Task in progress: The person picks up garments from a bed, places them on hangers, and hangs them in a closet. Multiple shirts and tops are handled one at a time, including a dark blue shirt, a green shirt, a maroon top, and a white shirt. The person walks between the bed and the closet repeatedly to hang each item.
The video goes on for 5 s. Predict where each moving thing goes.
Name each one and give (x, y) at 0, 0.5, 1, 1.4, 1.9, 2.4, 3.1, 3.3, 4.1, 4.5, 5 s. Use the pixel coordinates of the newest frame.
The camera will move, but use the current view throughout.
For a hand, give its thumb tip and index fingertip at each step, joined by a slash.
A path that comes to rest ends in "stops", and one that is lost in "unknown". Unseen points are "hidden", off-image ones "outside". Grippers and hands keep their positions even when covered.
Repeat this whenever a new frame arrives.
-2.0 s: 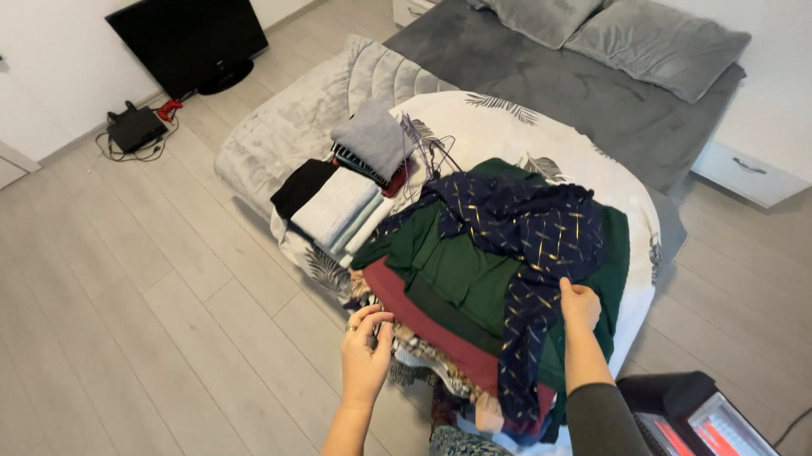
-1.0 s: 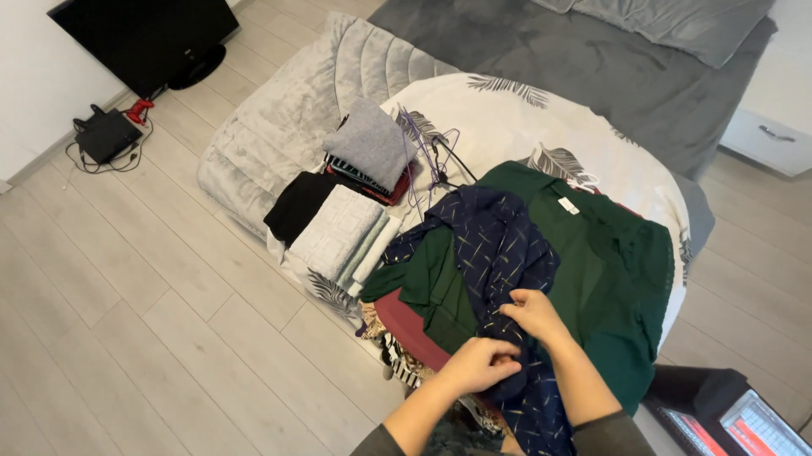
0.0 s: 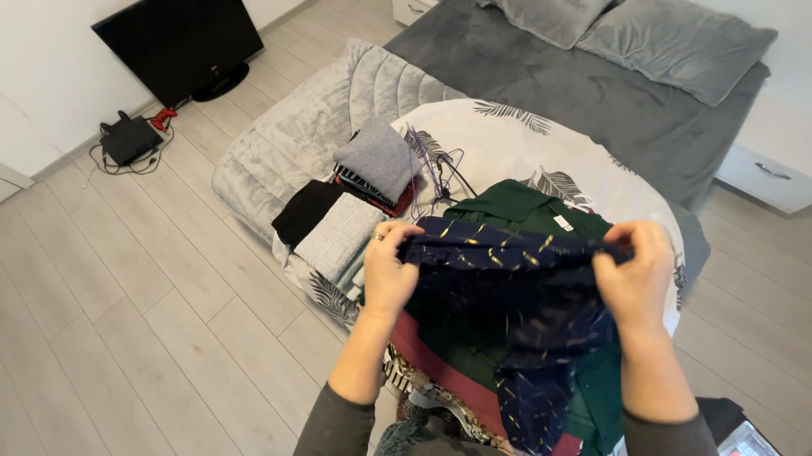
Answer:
navy patterned shirt: (520, 291) (497, 288) (432, 278) (403, 260) (412, 258) (436, 274) (476, 315) (476, 315) (465, 306) (458, 289) (469, 299)
purple hanger: (425, 171) (425, 171) (425, 171) (425, 171) (430, 152) (437, 159) (489, 246) (483, 237) (473, 244) (472, 245) (464, 247)
left hand: (412, 251)/(424, 234) (437, 289)/(411, 292) (389, 251)/(389, 253) (371, 239)/(373, 238) (377, 232)/(381, 232) (440, 208)/(438, 197) (467, 295)/(475, 298) (455, 281)/(463, 281) (382, 251)/(393, 230) (373, 239)/(374, 234) (429, 254)/(424, 246)
right hand: (610, 256)/(611, 243) (541, 223)/(533, 220) (439, 219)/(433, 218) (415, 222)/(431, 217) (445, 180)/(439, 187) (457, 229)/(450, 228) (520, 232)/(495, 227) (545, 236)/(528, 236) (529, 219)/(512, 232) (509, 233)/(502, 249) (475, 244)/(473, 249)

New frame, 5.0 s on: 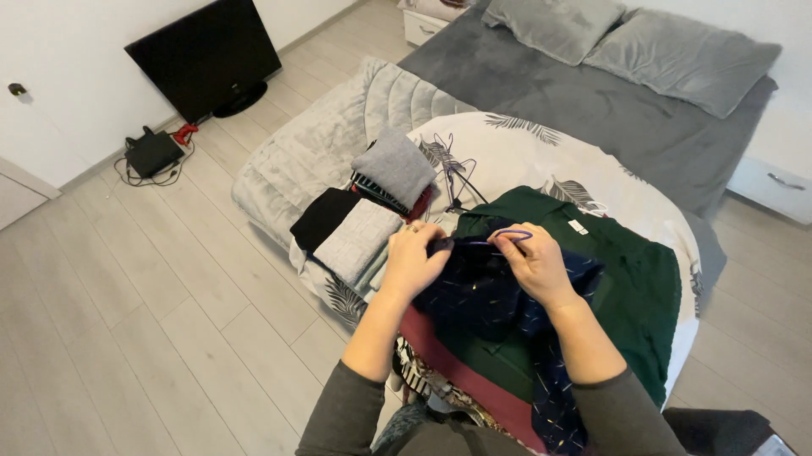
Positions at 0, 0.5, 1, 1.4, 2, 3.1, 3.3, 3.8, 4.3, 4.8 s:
navy patterned shirt: (488, 291) (510, 307) (516, 299) (510, 254) (346, 251) outside outside outside outside outside
purple hanger: (482, 243) (498, 261) (492, 244) (449, 186) (188, 198) (210, 451) outside outside outside outside
left hand: (448, 249)/(444, 241) (468, 268)/(462, 260) (456, 259)/(446, 254) (409, 217)/(402, 221) (139, 271)/(141, 290) outside outside outside outside outside
right hand: (495, 237)/(493, 242) (532, 253)/(533, 244) (579, 250)/(576, 236) (579, 252)/(618, 219) (587, 248)/(586, 243) (267, 419)/(259, 410) (238, 448)/(228, 448) outside outside outside

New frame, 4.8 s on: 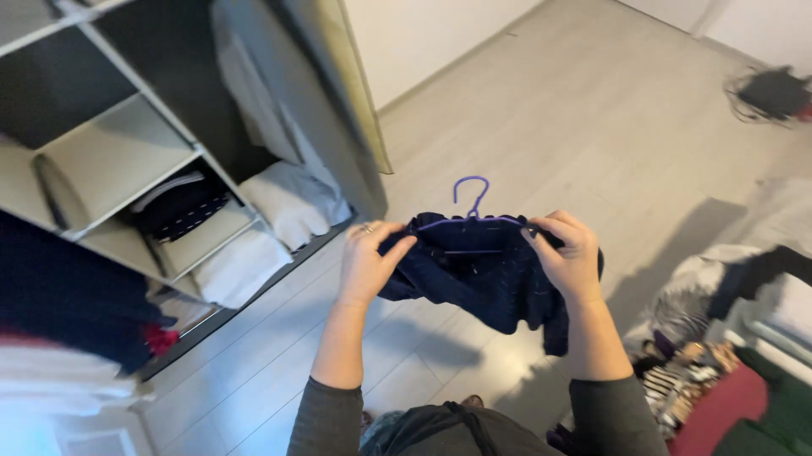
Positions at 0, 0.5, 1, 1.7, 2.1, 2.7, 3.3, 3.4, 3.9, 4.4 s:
navy patterned shirt: (476, 272) (327, 295) (206, 347) (119, 338) (56, 309) (35, 264) (23, 239) (23, 237) (19, 229) (30, 242)
purple hanger: (472, 223) (307, 259) (150, 315) outside outside outside outside outside outside outside
left hand: (415, 240)/(406, 229) (262, 279)/(258, 278) (79, 357)/(69, 350) outside outside outside outside outside outside outside
right hand: (526, 228)/(526, 225) (352, 253)/(357, 251) (213, 285)/(217, 294) (59, 310)/(53, 296) outside outside outside outside outside outside

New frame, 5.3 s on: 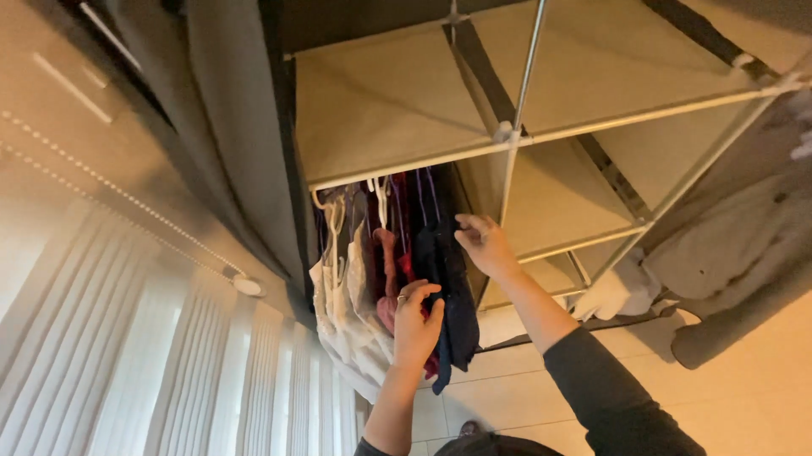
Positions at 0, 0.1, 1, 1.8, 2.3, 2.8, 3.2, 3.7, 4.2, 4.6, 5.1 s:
left hand: (439, 299)/(437, 288) (443, 299)/(445, 290) (737, 447)/(743, 435) outside outside outside unknown
right hand: (457, 232)/(458, 220) (477, 246)/(478, 234) outside outside outside outside unknown

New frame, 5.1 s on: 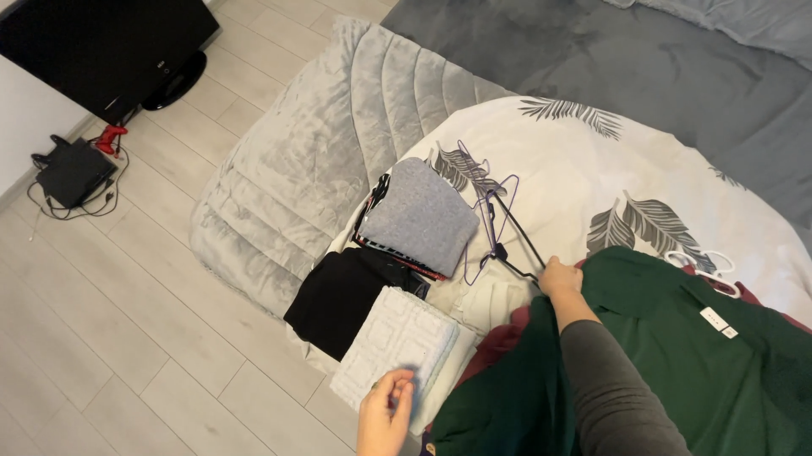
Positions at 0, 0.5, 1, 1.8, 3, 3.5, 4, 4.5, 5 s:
dark green shirt: (660, 367) (660, 367) (660, 367) (675, 411) outside outside outside outside outside
black hanger: (511, 241) (532, 249) (564, 345) outside (809, 443) outside outside outside outside
left hand: (408, 385)/(413, 380) (441, 379)/(449, 373) (559, 422)/(563, 392) (617, 340)/(626, 342) (725, 441)/(785, 433) outside outside outside outside
right hand: (546, 274)/(552, 270) (579, 292)/(566, 301) (578, 445)/(566, 454) outside outside outside outside outside outside

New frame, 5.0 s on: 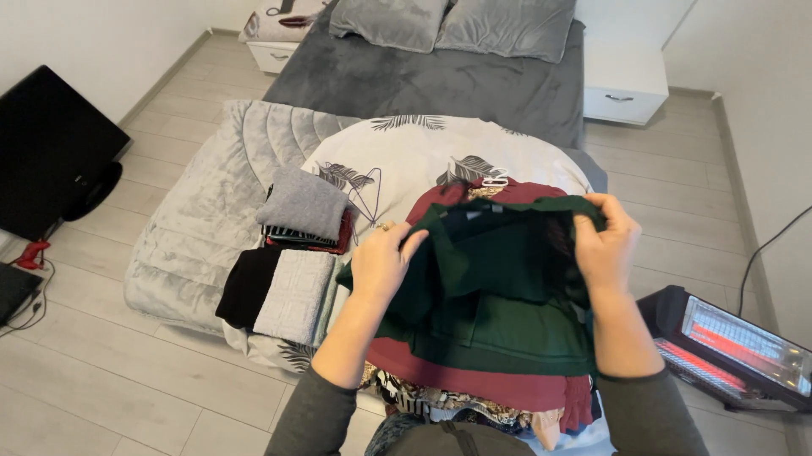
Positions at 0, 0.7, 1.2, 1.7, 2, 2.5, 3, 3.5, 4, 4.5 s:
dark green shirt: (495, 279) (425, 237) (192, 423) outside outside outside outside outside outside outside
black hanger: (463, 213) (319, 188) outside outside outside outside outside outside outside outside
left hand: (426, 233)/(411, 241) (292, 233)/(290, 245) outside outside outside outside outside outside outside outside
right hand: (579, 212)/(577, 203) (509, 264)/(532, 233) (399, 360)/(394, 322) outside outside outside outside outside outside outside

